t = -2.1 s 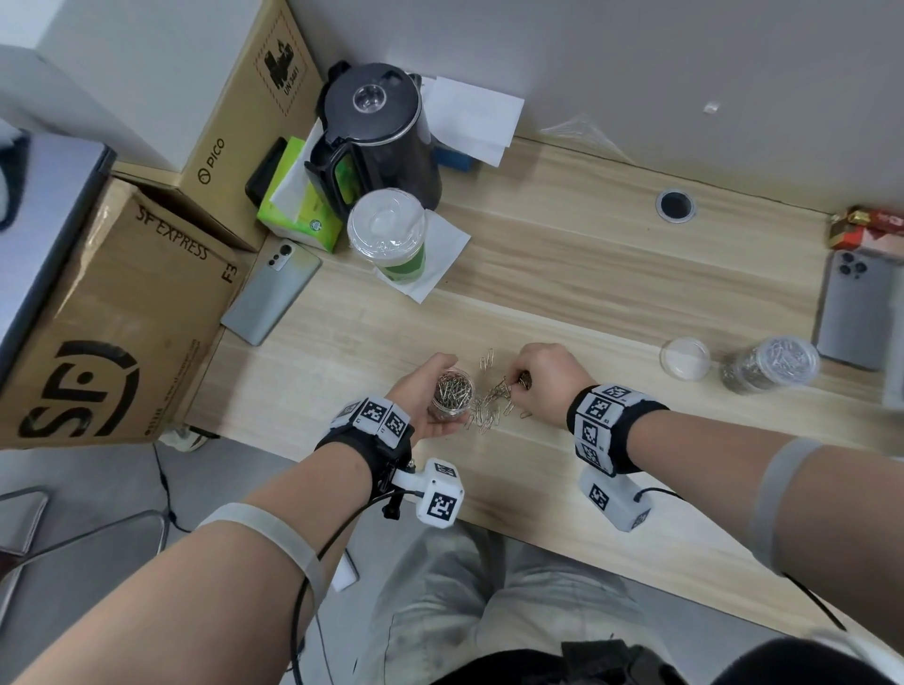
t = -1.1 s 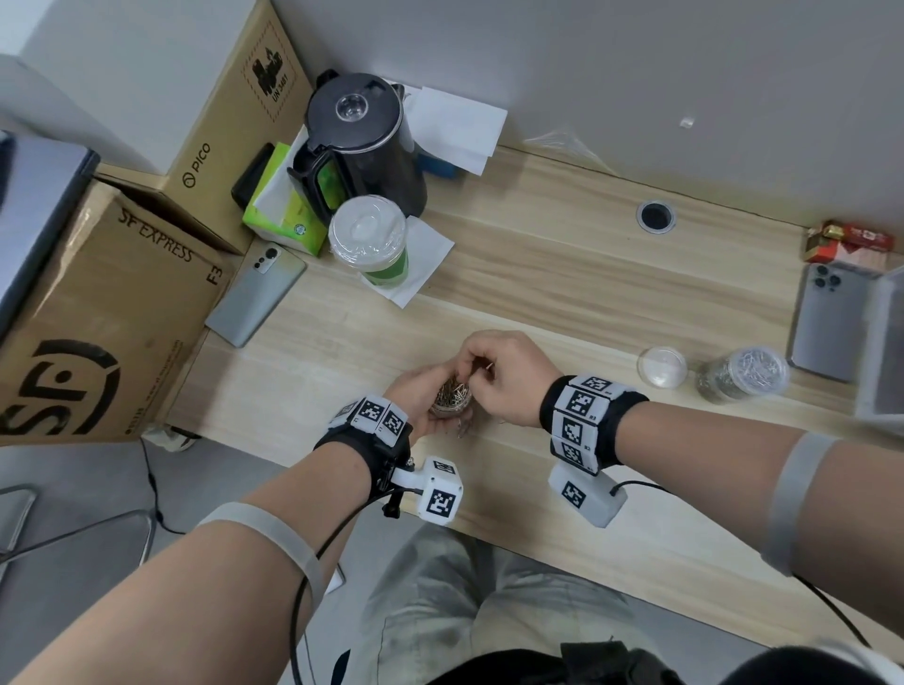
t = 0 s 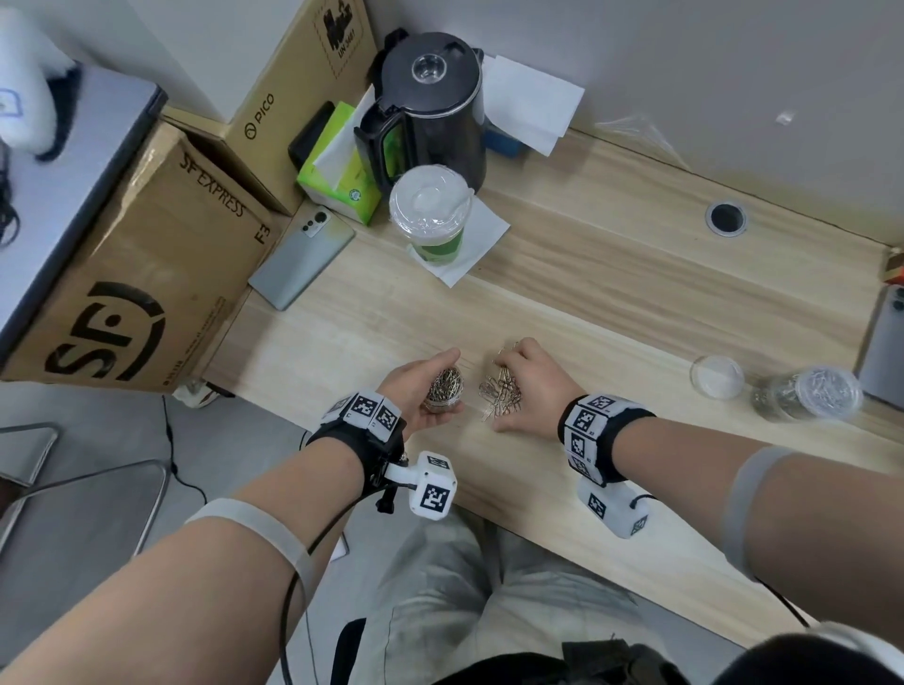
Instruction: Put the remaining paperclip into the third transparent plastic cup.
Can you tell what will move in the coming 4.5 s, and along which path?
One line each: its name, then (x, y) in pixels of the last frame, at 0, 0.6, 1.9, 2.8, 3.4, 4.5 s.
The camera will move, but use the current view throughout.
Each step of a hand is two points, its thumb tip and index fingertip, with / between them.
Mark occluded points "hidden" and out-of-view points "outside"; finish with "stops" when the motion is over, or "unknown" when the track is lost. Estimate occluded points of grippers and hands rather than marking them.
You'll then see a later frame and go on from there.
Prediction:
bunch of metal paperclips: (500, 391) (487, 391) (472, 376) (510, 417) (512, 394) (512, 402)
left hand: (459, 348)/(454, 368) (455, 345)/(453, 369) (457, 333)/(483, 367) (454, 349)/(446, 371) (468, 337)/(460, 354) (468, 346)/(459, 362)
right hand: (490, 426)/(495, 363) (472, 413)/(475, 376) (469, 384)/(455, 372) (484, 364)/(496, 352) (497, 423)/(513, 384) (509, 404)/(503, 400)

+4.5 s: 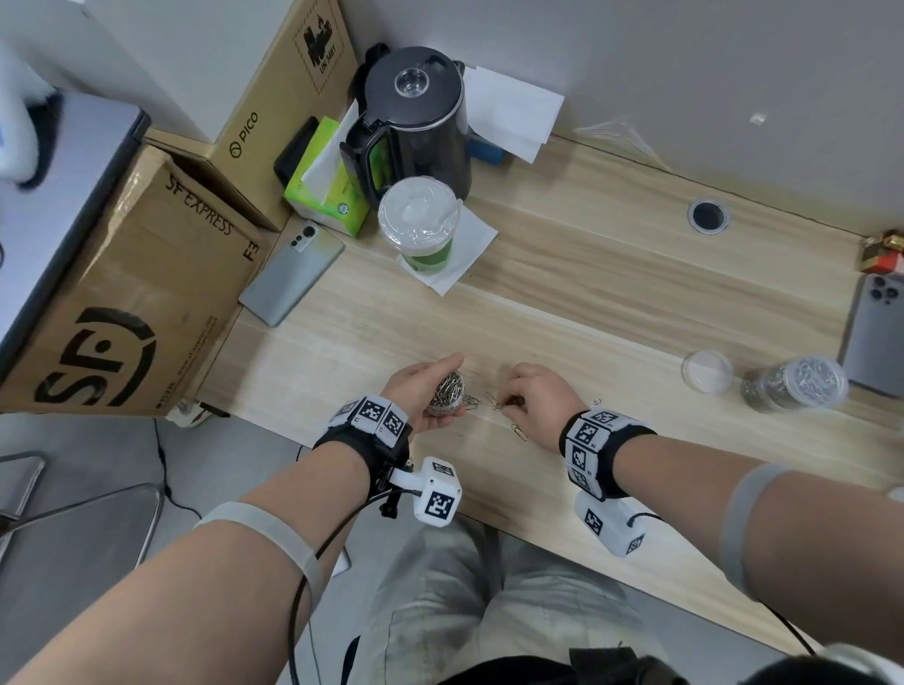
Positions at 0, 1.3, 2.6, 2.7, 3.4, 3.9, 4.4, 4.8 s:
bunch of metal paperclips: (508, 407) (518, 413) (509, 402) (507, 402) (496, 399) (497, 398) (486, 371) (508, 393)
left hand: (462, 353)/(453, 370) (467, 350)/(464, 372) (457, 353)/(451, 375) (456, 353)/(450, 374) (450, 354)/(445, 376) (454, 352)/(449, 373) (452, 343)/(463, 378) (475, 344)/(484, 373)
right hand: (505, 410)/(499, 406) (500, 363)/(494, 355) (528, 424)/(520, 431) (522, 423)/(516, 429) (507, 414)/(502, 405) (507, 404)/(510, 402) (491, 373)/(491, 374) (471, 371)/(469, 371)

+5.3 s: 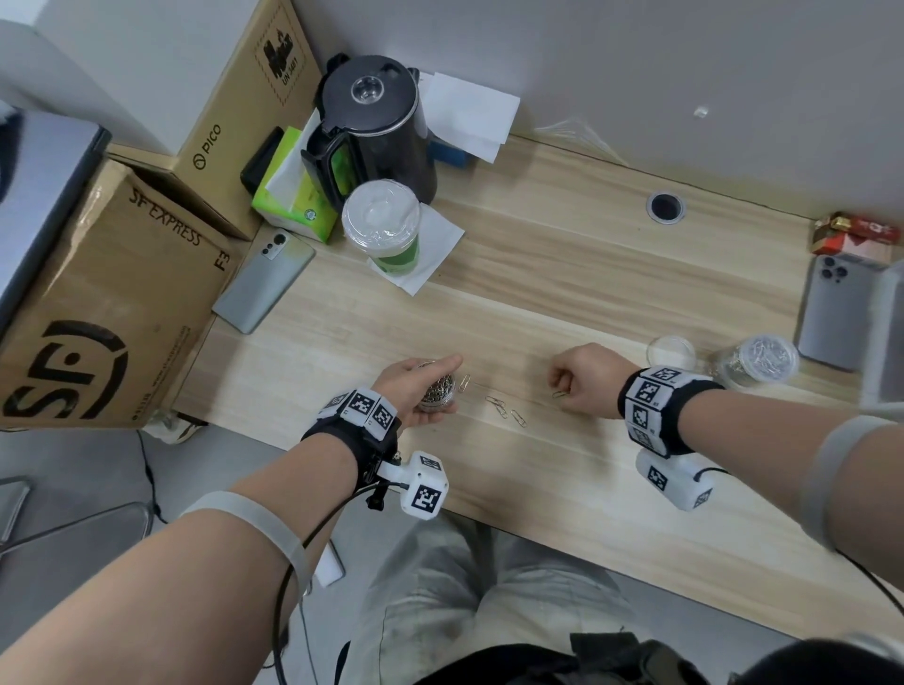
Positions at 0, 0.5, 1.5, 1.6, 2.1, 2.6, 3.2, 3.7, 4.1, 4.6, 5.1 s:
small transparent plastic cup of paperclips: (438, 391) (430, 395) (403, 403) (399, 404) (377, 418) (373, 415) (376, 408) (369, 410) (377, 407) (383, 403) (382, 401)
bunch of metal paperclips: (504, 410) (499, 409) (455, 395) (451, 394) (438, 404) (441, 404) (434, 403) (434, 400) (434, 398) (435, 399) (436, 406)
left hand: (464, 356)/(449, 369) (454, 359)/(440, 373) (422, 365)/(412, 381) (416, 366)/(409, 381) (391, 379)/(387, 396) (387, 376)/(383, 394) (390, 368)/(386, 385) (382, 368)/(381, 388) (390, 366)/(387, 383) stops
right hand: (565, 398)/(556, 392) (516, 416)/(514, 410) (493, 401)/(487, 401) (487, 400)/(479, 405) (450, 416)/(448, 420) (468, 385)/(462, 388) (448, 419)/(451, 415) (417, 429)/(425, 436) (432, 464)/(421, 458) (453, 433)/(465, 431) (435, 420)/(426, 401)

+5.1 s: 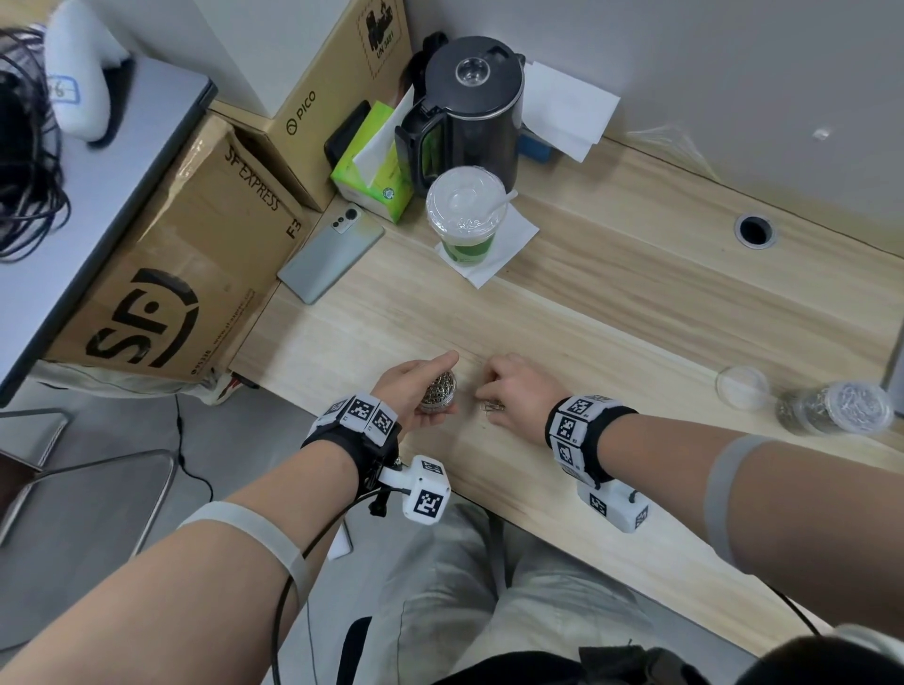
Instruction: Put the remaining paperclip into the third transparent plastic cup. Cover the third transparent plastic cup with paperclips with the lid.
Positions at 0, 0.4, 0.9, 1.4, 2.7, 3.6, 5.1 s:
small transparent plastic cup of paperclips: (438, 391) (437, 393) (443, 389) (460, 391) (447, 391) (462, 383) (604, 358)
round transparent plastic lid: (743, 388) (743, 388) (743, 388) (743, 388) (743, 388) (743, 388) (624, 354)
left hand: (457, 351)/(449, 371) (455, 355)/(447, 373) (454, 345)/(453, 373) (462, 333)/(483, 362) (467, 353)/(458, 370) (478, 342)/(472, 364) (593, 338)/(606, 351)
right hand: (488, 418)/(480, 398) (488, 404)/(479, 402) (505, 394)/(494, 394) (463, 382)/(451, 370) (505, 412)/(500, 414) (517, 380)/(502, 362) (614, 376)/(613, 319)

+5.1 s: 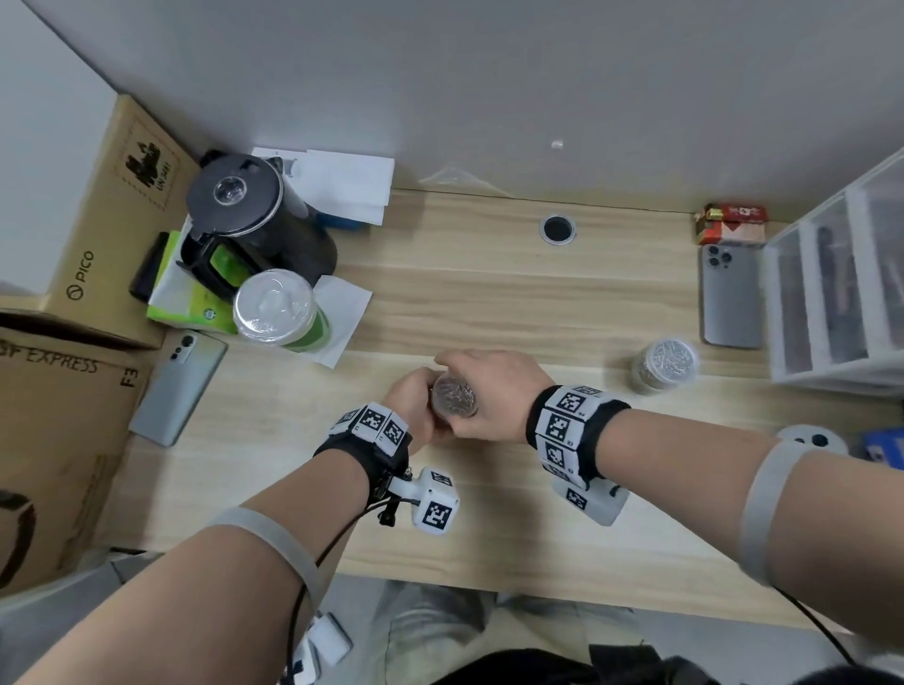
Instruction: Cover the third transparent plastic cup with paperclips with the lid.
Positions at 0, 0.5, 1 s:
small transparent plastic cup of paperclips: (452, 398) (472, 405) (530, 386)
round transparent plastic lid: (455, 395) (475, 403) (531, 383)
left hand: (443, 380)/(463, 385) (457, 403)/(483, 397) (479, 377)/(492, 384)
right hand: (453, 419)/(441, 364) (468, 418)/(482, 397) (522, 402)/(517, 372)

